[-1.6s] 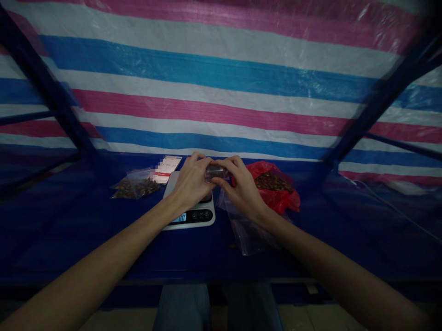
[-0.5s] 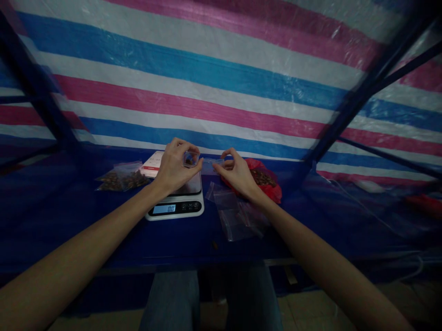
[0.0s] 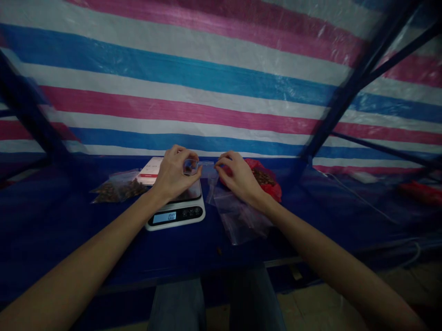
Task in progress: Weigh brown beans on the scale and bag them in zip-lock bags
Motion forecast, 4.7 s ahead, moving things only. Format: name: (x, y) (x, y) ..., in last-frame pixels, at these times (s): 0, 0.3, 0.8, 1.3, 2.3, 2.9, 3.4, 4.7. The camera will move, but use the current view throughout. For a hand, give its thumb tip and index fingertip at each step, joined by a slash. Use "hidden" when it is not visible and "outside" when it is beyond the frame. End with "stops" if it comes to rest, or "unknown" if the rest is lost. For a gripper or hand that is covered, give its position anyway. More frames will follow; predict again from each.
clear zip-lock bag of brown beans: (191, 171) (197, 175) (199, 177) (194, 171) (204, 174) (211, 183) (212, 183) (110, 176)
small metal cup: (222, 171) hidden hidden hidden hidden hidden hidden (213, 180)
single brown bean: (219, 250) (213, 221) (204, 172) hidden hidden hidden hidden hidden
left hand: (200, 166)/(198, 161) (202, 169)/(201, 165) (202, 173)/(202, 168) (209, 172)/(210, 165) (201, 154)/(200, 162) (212, 164)/(210, 169) (214, 165)/(208, 173) (141, 150)/(143, 141)
right hand: (218, 169)/(215, 171) (214, 253)/(221, 237) (201, 176)/(202, 176) (204, 166)/(203, 169) (216, 159)/(216, 168) (213, 163)/(213, 169) (212, 163)/(214, 173) (236, 163)/(227, 160)

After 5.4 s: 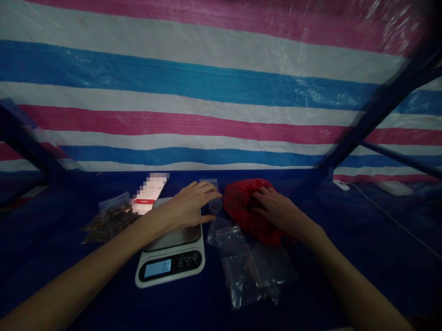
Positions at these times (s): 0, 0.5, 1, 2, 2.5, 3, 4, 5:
left hand: (216, 218)/(224, 200) (151, 191)/(158, 197) (138, 194)/(147, 199) (147, 200)/(157, 201) (147, 197)/(156, 200) stops
right hand: (253, 207)/(250, 199) (261, 204)/(253, 210) (230, 200)/(222, 208) (273, 215)/(262, 208) (275, 210)/(265, 215) (235, 197)/(227, 206) (211, 199)/(204, 207) (233, 193)/(228, 195)

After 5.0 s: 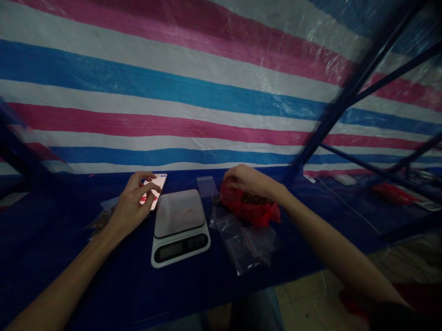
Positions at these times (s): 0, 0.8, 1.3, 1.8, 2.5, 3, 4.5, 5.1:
right hand: (230, 185)/(226, 187) (266, 194)/(257, 198) (219, 197)/(218, 198) (272, 197)/(258, 193) (268, 206)/(271, 209) (272, 190)/(264, 188) (216, 195)/(212, 201) (213, 197)/(207, 196)

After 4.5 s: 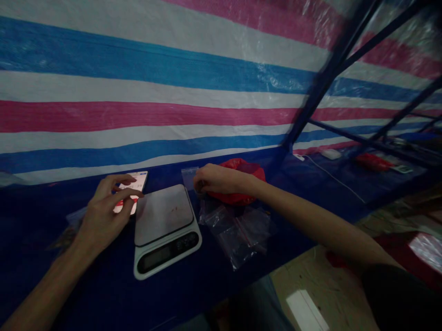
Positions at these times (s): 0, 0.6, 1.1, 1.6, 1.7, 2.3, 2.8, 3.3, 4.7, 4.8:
left hand: (133, 196)/(142, 197) (133, 195)/(142, 198) (136, 196)/(146, 196) (194, 201)/(191, 201) (195, 200)/(191, 201) (196, 196)/(194, 197) (185, 181)/(185, 183) (132, 193)/(131, 195) (124, 197)/(126, 201) (124, 196)/(126, 201)
right hand: (203, 188)/(200, 195) (200, 190)/(194, 190) (268, 203)/(262, 203) (253, 207)/(247, 209) (245, 210)/(241, 213) (234, 208)/(233, 211) (207, 178)/(202, 180) (236, 186)/(231, 182) (194, 189)/(192, 190) (194, 189)/(191, 192)

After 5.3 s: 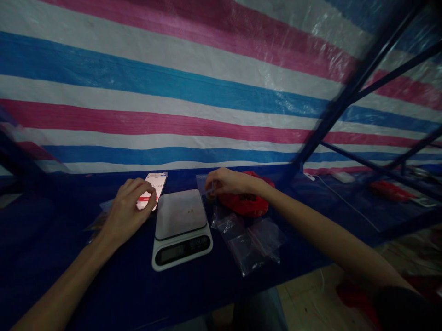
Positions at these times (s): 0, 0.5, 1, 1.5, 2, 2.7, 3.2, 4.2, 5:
small metal cup: (211, 195) (209, 186) (180, 207) (180, 207) (180, 207) (180, 207) (181, 205) (216, 200) (213, 195)
left hand: (156, 194)/(154, 197) (151, 192)/(150, 194) (148, 190)/(148, 194) (174, 197)/(174, 191) (170, 193)/(172, 193) (156, 186)/(162, 188) (190, 205)/(189, 195) (168, 184)/(175, 180) (168, 186)/(175, 186)
right hand: (212, 196)/(207, 194) (206, 194)/(201, 187) (199, 200)/(186, 182) (255, 196)/(247, 202) unknown

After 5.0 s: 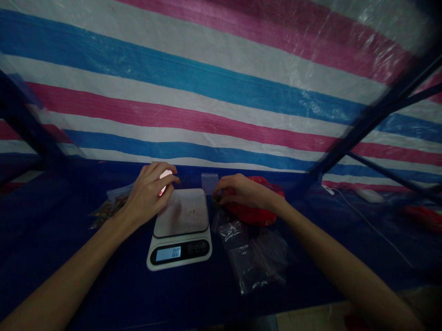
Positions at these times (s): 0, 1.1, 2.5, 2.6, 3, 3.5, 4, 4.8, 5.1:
small metal cup: (218, 198) (188, 207) (188, 207) (188, 207) (188, 207) (188, 207) (188, 207) hidden hidden
empty clear zip-lock bag: hidden hidden hidden hidden (232, 245) (232, 245) (234, 241) (225, 261) (231, 272)
left hand: (172, 182)/(180, 183) (172, 186)/(182, 188) (166, 181)/(176, 183) (165, 180)/(175, 182) (166, 181)/(177, 183) (160, 187)/(173, 186) (163, 189)/(174, 190) (212, 226)/(222, 201) (199, 213)/(221, 197)
right hand: (221, 200)/(215, 198) (221, 226)/(212, 223) (229, 217)/(226, 221) (228, 212)/(224, 218) (217, 198)/(214, 199) (227, 194)/(218, 195) (232, 229)/(228, 222) (229, 210)/(222, 215) (226, 222)/(217, 227)

